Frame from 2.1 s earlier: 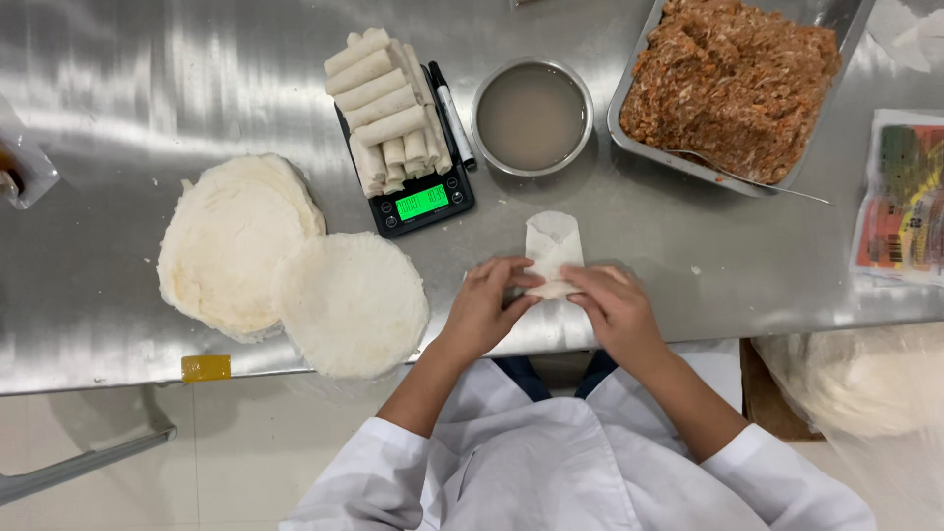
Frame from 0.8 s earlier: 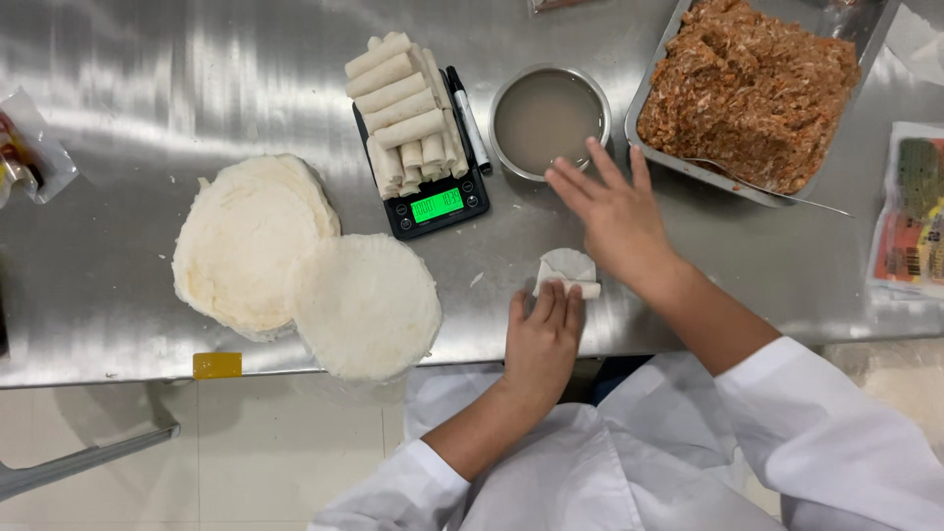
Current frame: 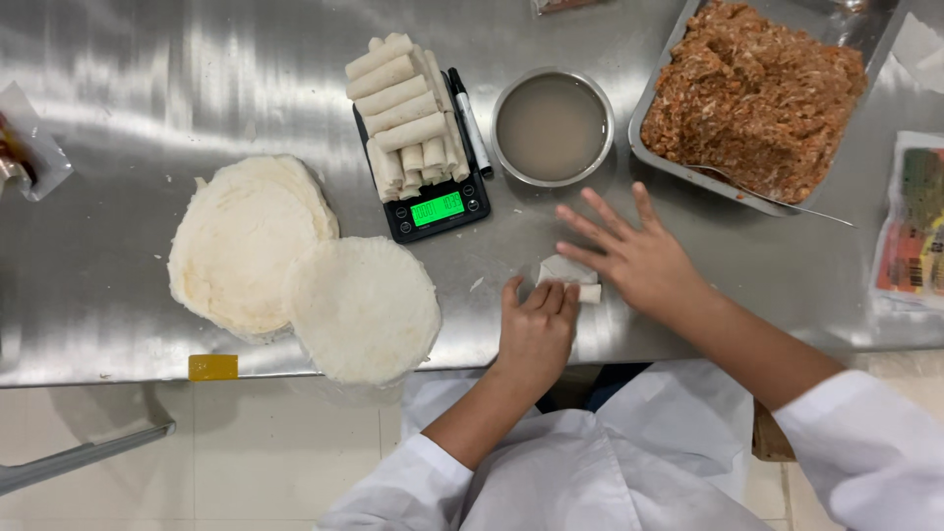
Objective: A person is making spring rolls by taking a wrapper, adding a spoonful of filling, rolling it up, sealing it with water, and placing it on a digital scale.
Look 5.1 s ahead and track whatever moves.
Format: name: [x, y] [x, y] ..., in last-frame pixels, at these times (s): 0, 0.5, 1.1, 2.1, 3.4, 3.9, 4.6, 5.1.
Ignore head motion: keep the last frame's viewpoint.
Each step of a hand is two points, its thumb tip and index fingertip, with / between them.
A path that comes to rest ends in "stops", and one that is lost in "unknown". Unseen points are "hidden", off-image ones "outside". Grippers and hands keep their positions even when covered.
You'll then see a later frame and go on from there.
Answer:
white spring roll: [569, 283] [573, 273] [578, 264] [563, 269] [542, 275] [487, 258] [356, 64] [374, 57]
left hand: [566, 305]/[576, 288] [563, 292]/[570, 280] [555, 277]/[562, 259] [553, 270]/[553, 268] [532, 294]/[525, 256] [485, 283]/[494, 280] [471, 307]/[476, 296] [396, 298]/[404, 300]
right hand: [601, 261]/[559, 249] [588, 300]/[581, 295] [590, 275]/[577, 263] [583, 281]/[575, 263] [556, 280]/[547, 269] [488, 269]/[484, 218] [367, 63]/[334, 42] [272, 520]/[212, 481]

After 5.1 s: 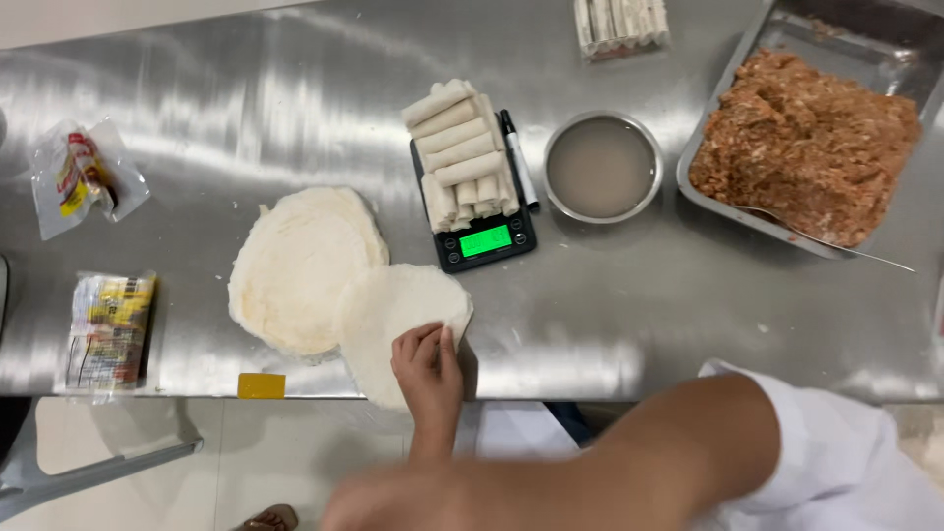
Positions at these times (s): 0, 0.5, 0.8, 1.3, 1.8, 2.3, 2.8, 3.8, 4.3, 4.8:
thin white spring roll wrapper: [406, 335] [409, 341] [510, 302] [615, 325] [616, 321] [616, 321] [616, 321] [617, 325] [615, 324] [616, 302]
metal fork: [822, 240] [822, 240] [822, 240] [822, 240] [802, 237] [812, 188] [804, 225] [839, 204] [682, 361] [815, 234]
left hand: [446, 333]/[453, 335] [454, 341]/[451, 344] [485, 340]/[490, 342] [541, 324]/[530, 290] [664, 352]/[639, 297] [672, 406]/[643, 328] [632, 407]/[645, 333] [587, 387]/[604, 338] [592, 378]/[602, 339] [622, 335]/[613, 316]
right hand: outside/[335, 506] outside [721, 476]/[730, 421] [621, 359]/[614, 325] [822, 249]/[813, 237] [826, 186]/[817, 182] [784, 223]/[792, 218] [865, 217]/[838, 213] [726, 377]/[708, 358] [659, 322]/[647, 315]

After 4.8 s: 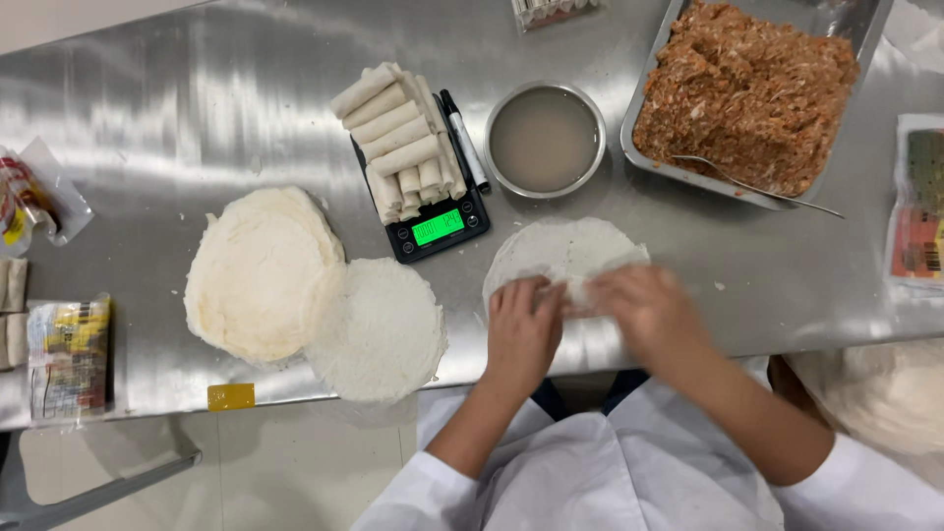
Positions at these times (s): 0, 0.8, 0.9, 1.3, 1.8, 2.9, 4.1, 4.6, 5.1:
left hand: [573, 307]/[564, 289] [534, 309]/[524, 288] [521, 316]/[516, 303] [537, 322]/[547, 309] [549, 318]/[561, 301] [547, 316]/[551, 282] [556, 313]/[563, 301] [560, 321]/[566, 302] [556, 315]/[566, 292]
right hand: [607, 291]/[595, 285] [577, 311]/[560, 308] [568, 317]/[546, 310] [570, 317]/[546, 318] [578, 323]/[562, 326] [583, 313]/[564, 307] [570, 293]/[574, 292] [618, 295]/[610, 286] [616, 200]/[584, 168]

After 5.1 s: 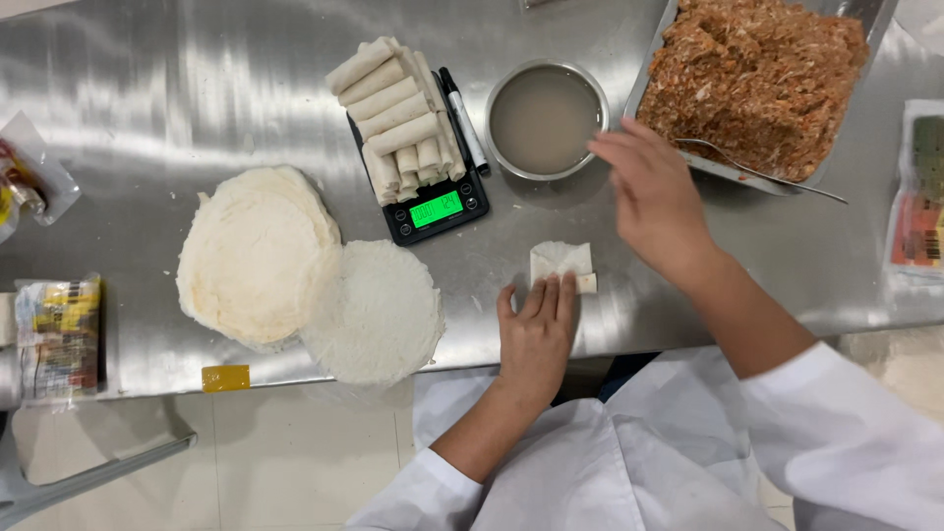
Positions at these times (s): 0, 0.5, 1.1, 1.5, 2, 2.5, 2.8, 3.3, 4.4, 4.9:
thin white spring roll wrapper: [563, 270] [562, 268] [562, 272] [562, 267] [564, 269] [563, 260] [565, 243] [567, 283] [373, 82] [373, 82]
thin white spring roll wrapper: [372, 313] [372, 313] [372, 313] [372, 313] [372, 313] [372, 313] [372, 313] [372, 313] [367, 310] [502, 306]
left hand: [558, 298]/[569, 275] [561, 295]/[571, 282] [561, 290]/[568, 277] [556, 289]/[567, 266] [547, 287]/[551, 272] [546, 264]/[551, 252] [546, 235]/[548, 239] [550, 289]/[551, 282] [442, 314]/[406, 295] [529, 344]/[539, 330]
right hand: [622, 181]/[590, 148] [621, 241]/[560, 219] [606, 253]/[545, 254] [635, 271]/[580, 257] [581, 281]/[573, 279] [579, 262]/[569, 249] [584, 231]/[582, 232] [580, 288]/[570, 267] [583, 296]/[581, 266] [611, 294]/[556, 280]

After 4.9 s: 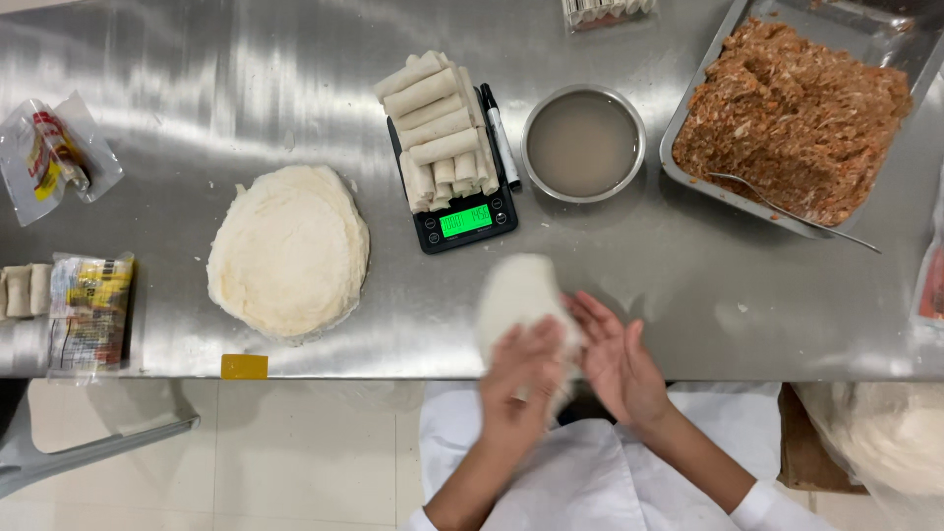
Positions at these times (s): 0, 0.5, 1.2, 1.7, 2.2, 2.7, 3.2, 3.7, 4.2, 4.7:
thin white spring roll wrapper: [528, 327] [634, 324] [628, 305] [631, 308] [630, 306] [643, 308] [644, 306] [645, 322] [621, 327] [623, 337]
thin white spring roll wrapper: hidden hidden hidden hidden hidden hidden hidden [582, 318] [571, 335] [574, 357]
left hand: [552, 367]/[562, 354] [570, 357]/[569, 347] [582, 354]/[577, 356] [582, 352]/[581, 352] [569, 343]/[567, 338] [598, 344]/[591, 335] [599, 330]/[592, 324] [573, 330]/[574, 323] [560, 328]/[557, 312] [553, 333]/[559, 314]
right hand: [633, 325]/[578, 304] [694, 315]/[703, 277] [585, 362]/[578, 355] [585, 361]/[581, 352] [580, 362]/[573, 353] [604, 322]/[593, 324] [611, 317]/[604, 312] [609, 341]/[602, 342] [587, 336]/[577, 332] [599, 328]/[592, 324]

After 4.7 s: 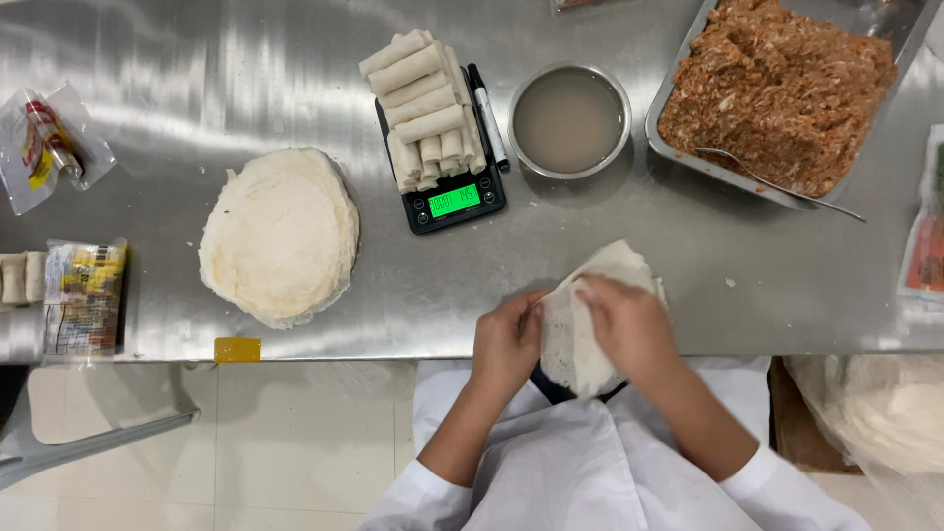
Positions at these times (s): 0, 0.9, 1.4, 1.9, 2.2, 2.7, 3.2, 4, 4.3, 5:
thin white spring roll wrapper: [611, 310] [588, 309] [584, 310] [586, 270] [586, 274] [581, 289] stops
thin white spring roll wrapper: [561, 329] [546, 310] [552, 311] [371, 281] [380, 281] stops
metal fork: [779, 186] [779, 186] [779, 186] [779, 186] [779, 186] [771, 185] [796, 153] [667, 298] [645, 316] [651, 318]
left hand: [539, 305]/[546, 287] [515, 272]/[534, 285] [520, 249]/[538, 265] [311, 255]/[305, 256] [549, 279]/[555, 263] [643, 318]/[633, 266] [558, 393]/[568, 385] [574, 417]/[574, 415] [560, 413]/[558, 414] [583, 339]/[581, 343]
right hand: [585, 299]/[578, 296] [571, 282]/[565, 276] [596, 258]/[584, 271] [649, 244]/[651, 250] [736, 243]/[740, 234] [798, 209]/[778, 186] [851, 183]/[793, 152] [686, 309]/[679, 300] [652, 319]/[649, 319] [687, 326]/[684, 333]

